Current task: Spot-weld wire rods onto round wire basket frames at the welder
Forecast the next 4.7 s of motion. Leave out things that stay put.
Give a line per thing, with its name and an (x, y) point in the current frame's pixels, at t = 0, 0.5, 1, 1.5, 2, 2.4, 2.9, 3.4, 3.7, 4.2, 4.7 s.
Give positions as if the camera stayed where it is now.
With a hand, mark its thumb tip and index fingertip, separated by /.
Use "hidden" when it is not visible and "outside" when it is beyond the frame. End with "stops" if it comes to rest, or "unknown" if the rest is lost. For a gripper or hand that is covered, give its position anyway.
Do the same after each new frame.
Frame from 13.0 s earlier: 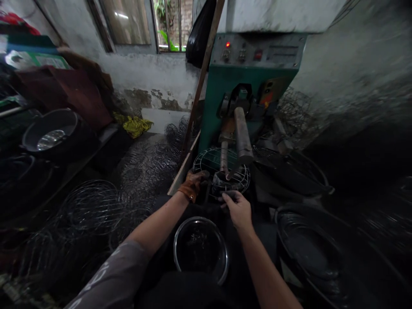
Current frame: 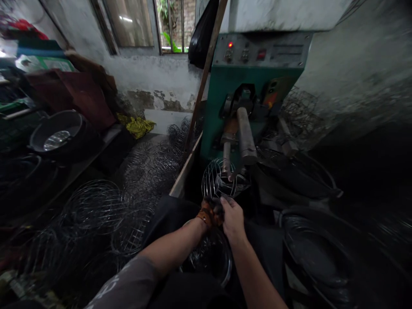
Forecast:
round wire basket frame: (223, 182) (226, 186) (232, 191) (229, 187) (230, 186) (228, 187) (230, 188) (235, 188) (234, 188) (229, 188) (228, 185)
left hand: (213, 194)/(213, 204) (218, 201)/(221, 202) unknown
right hand: (220, 195)/(220, 197) (235, 190)/(238, 195) (236, 186)/(239, 191) (236, 184)/(239, 190) (242, 184)/(245, 191) (241, 185)/(244, 192) (248, 188)/(253, 197) (249, 191)/(255, 197) (247, 191)/(254, 198) (248, 194)/(252, 201) (231, 188)/(231, 189)

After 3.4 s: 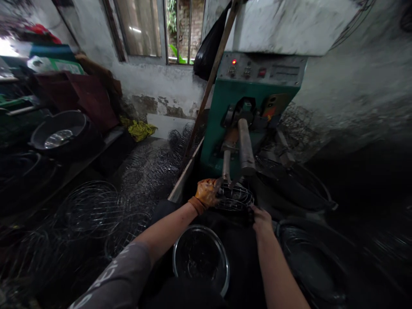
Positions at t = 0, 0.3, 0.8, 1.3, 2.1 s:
left hand: (224, 199)/(223, 180) (222, 199)/(222, 180) (215, 201)/(209, 177) unknown
right hand: (247, 199)/(253, 205) (246, 199)/(252, 206) (247, 202)/(250, 209) (231, 195)/(230, 197) (244, 198)/(244, 201)

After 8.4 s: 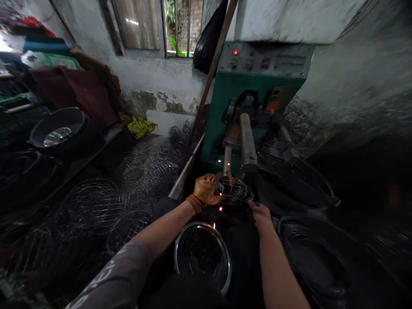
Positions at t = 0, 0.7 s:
left hand: (224, 199)/(220, 176) (211, 196)/(209, 177)
right hand: (248, 201)/(251, 209) (235, 195)/(234, 198)

